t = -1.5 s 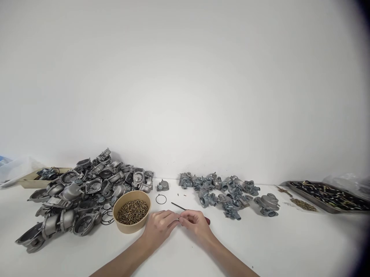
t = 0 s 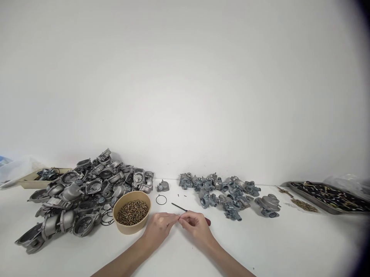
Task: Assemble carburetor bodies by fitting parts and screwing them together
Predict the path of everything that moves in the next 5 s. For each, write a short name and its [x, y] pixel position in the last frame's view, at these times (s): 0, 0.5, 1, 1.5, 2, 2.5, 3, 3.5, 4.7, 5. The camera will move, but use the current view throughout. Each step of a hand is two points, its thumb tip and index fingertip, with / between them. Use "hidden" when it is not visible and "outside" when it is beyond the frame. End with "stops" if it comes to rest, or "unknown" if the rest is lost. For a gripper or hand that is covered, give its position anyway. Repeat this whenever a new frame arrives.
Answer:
left hand: [177, 218]/[183, 219] [177, 218]/[183, 222] [176, 217]/[180, 219] [177, 219]/[181, 221] [177, 219]/[181, 222] [178, 217]/[180, 222] [177, 218]/[180, 221] [177, 217]/[179, 220] [175, 224]/[179, 223] [174, 227]/[178, 225]
right hand: [179, 218]/[177, 222] [179, 217]/[179, 222] [180, 216]/[178, 220] [179, 217]/[178, 222] [179, 217]/[178, 222] [178, 217]/[177, 222] [179, 216]/[178, 222] [180, 214]/[178, 223] [180, 224]/[179, 226] [183, 228]/[181, 228]

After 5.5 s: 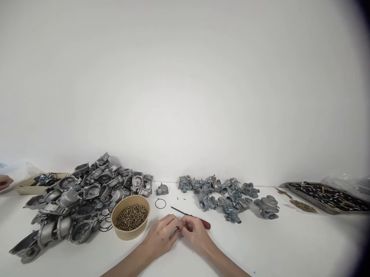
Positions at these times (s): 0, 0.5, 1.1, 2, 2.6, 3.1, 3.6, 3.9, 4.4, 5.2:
left hand: [176, 229]/[180, 231] [173, 231]/[180, 228] [173, 231]/[180, 227] [173, 231]/[181, 227] [173, 232]/[181, 227] [172, 232]/[181, 228] [173, 232]/[181, 227] [173, 235]/[181, 229] [174, 236]/[182, 230] [176, 225]/[182, 226]
right hand: [182, 229]/[181, 231] [176, 224]/[178, 232] [176, 225]/[177, 233] [177, 225]/[177, 231] [177, 227]/[178, 234] [177, 229]/[179, 234] [177, 228]/[178, 234] [179, 233]/[180, 234] [182, 236]/[181, 235] [180, 223]/[181, 229]

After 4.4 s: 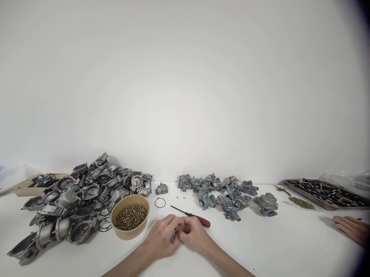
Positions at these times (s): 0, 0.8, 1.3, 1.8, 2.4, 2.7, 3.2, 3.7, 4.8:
left hand: [173, 236]/[182, 229] [175, 224]/[181, 225] [177, 222]/[179, 225] [176, 219]/[179, 221] [177, 221]/[179, 222] [176, 221]/[178, 223] stops
right hand: [182, 235]/[181, 234] [179, 222]/[180, 228] [178, 217]/[178, 225] [179, 216]/[180, 225] [179, 219]/[180, 224] [179, 219]/[180, 225] [178, 220]/[179, 226] [177, 220]/[179, 227] [179, 224]/[180, 227]

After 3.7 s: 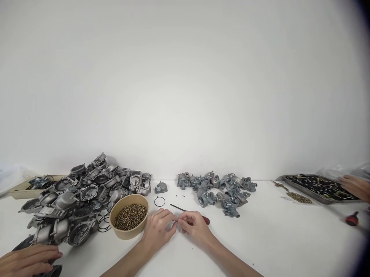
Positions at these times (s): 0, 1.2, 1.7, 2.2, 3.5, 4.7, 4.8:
carburetor body with white float: [49, 272] [49, 272] [80, 253] [99, 242] [174, 225] stops
right hand: [176, 218]/[179, 224] [178, 221]/[179, 224] [176, 221]/[179, 224] [176, 218]/[180, 222] [182, 221]/[177, 211] [177, 233]/[170, 215] [177, 233]/[170, 215]

